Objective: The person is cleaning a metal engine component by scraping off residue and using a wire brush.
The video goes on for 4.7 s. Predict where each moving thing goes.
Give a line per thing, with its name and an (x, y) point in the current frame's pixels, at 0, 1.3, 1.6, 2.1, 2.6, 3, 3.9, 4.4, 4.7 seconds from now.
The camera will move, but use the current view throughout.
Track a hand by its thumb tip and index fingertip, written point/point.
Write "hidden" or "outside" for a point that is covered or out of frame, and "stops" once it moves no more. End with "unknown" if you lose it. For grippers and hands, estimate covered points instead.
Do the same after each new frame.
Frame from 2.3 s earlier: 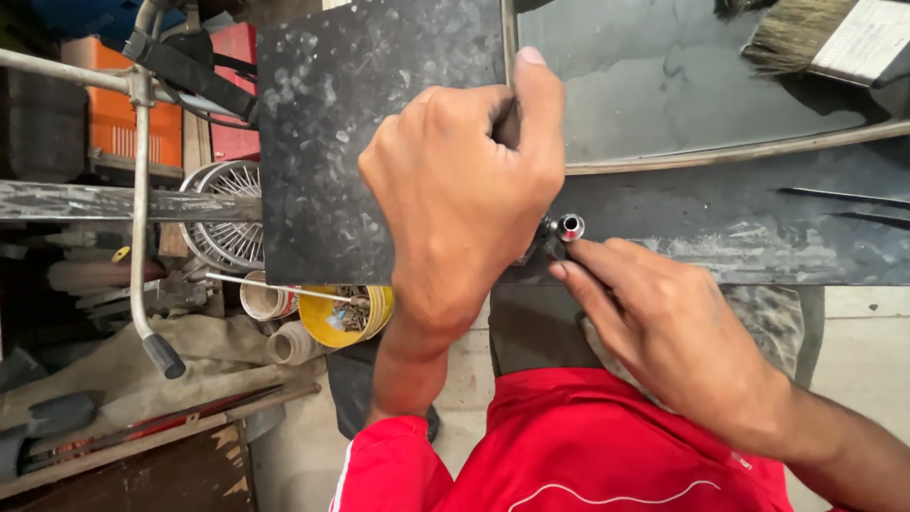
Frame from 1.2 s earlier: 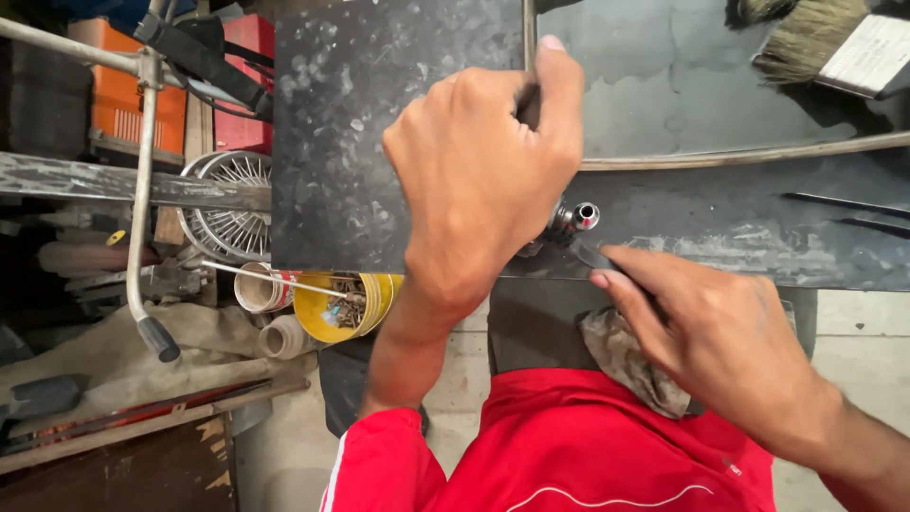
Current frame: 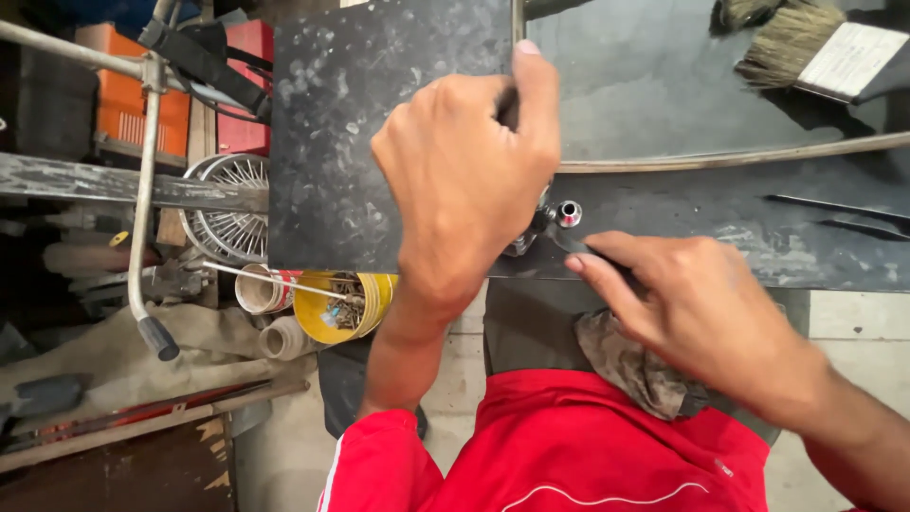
grey metal engine cylinder: (543, 222) (543, 226) (542, 237) (545, 235) (541, 230) (548, 219) (504, 284) (463, 302) (435, 296)
small black wire brush: (580, 249) (686, 298) (638, 312) (552, 275) (543, 291) (566, 280) (699, 254) (604, 247) (587, 256)
left hand: (526, 52)/(507, 149) (516, 67)/(508, 151) (503, 103)/(487, 190) (504, 93)/(500, 166) (502, 78)/(496, 139) (510, 52)/(504, 117) (489, 147)/(482, 209) (476, 169)/(465, 222) (435, 167)/(431, 224)
right hand: (581, 268)/(600, 279) (694, 327)/(685, 315) (651, 344)/(643, 295) (556, 314)/(544, 308) (552, 328)/(536, 337) (563, 321)/(546, 334) (719, 285)/(707, 273) (608, 244)/(642, 258) (593, 261)/(621, 277)

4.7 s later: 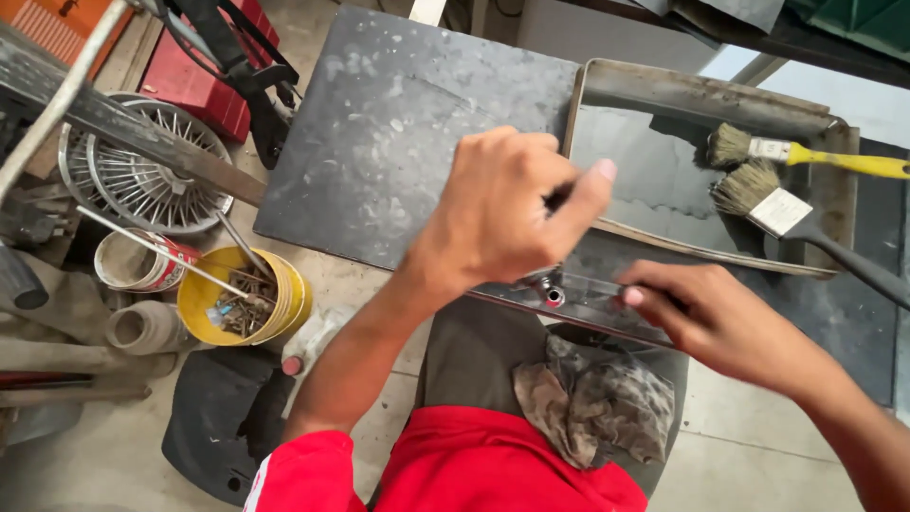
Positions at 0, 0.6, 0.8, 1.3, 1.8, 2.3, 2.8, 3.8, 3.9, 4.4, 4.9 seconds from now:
grey metal engine cylinder: (543, 284) (541, 272) (562, 281) (578, 282) (589, 285) (580, 270) (589, 272) (648, 255) (650, 253) (592, 263) (555, 247)
small black wire brush: (614, 293) (619, 289) (603, 283) (631, 323) (626, 318) (622, 298) (624, 303) (696, 324) (720, 322) (718, 333) (687, 377)
left hand: (609, 174)/(546, 223) (592, 158)/(528, 210) (630, 160)/(549, 216) (660, 168)/(583, 220) (661, 176)/(575, 230) (648, 155)/(588, 239) (655, 164)/(599, 244) (684, 283)/(677, 217) (691, 278)/(681, 214) (657, 322)/(612, 215) (603, 298)/(529, 185)
right hand: (624, 297)/(636, 316) (641, 308)/(624, 323) (623, 296)/(612, 306) (633, 313)/(628, 340) (627, 331)/(625, 345) (645, 298)/(636, 323) (649, 306)/(649, 336) (705, 349)/(699, 351) (728, 347)/(721, 351) (715, 355)/(715, 348) (686, 401)/(684, 396)

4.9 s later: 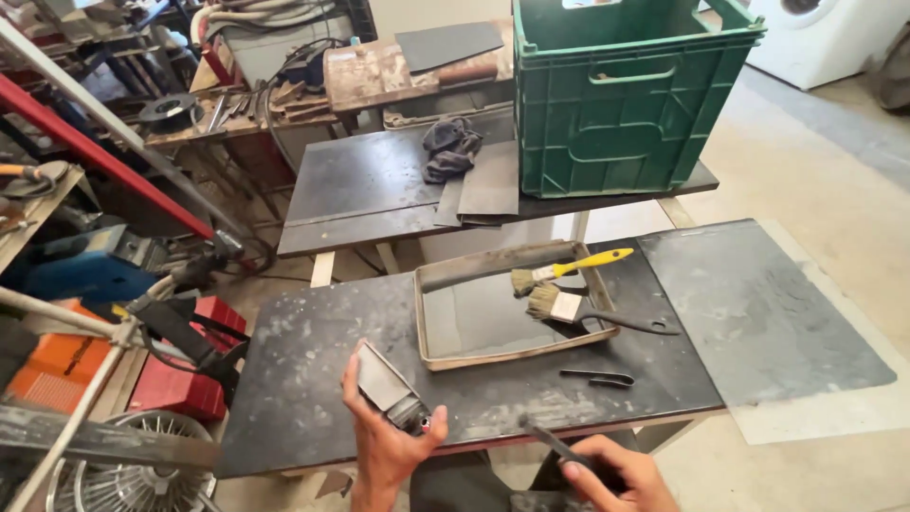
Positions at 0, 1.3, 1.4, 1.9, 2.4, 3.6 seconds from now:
small black wire brush: (560, 448) (449, 427) (422, 435) (424, 461) (429, 455) (416, 445)
left hand: (441, 409)/(353, 359) (396, 426)/(363, 351) (385, 425)/(360, 349) (364, 408)/(361, 340) (371, 401)/(376, 339) (353, 399)/(367, 338)
right hand: (567, 468)/(568, 465) (464, 439)/(454, 466) (443, 447)/(437, 474) (443, 469)/(441, 497) (444, 462)/(442, 489) (435, 453)/(436, 483)

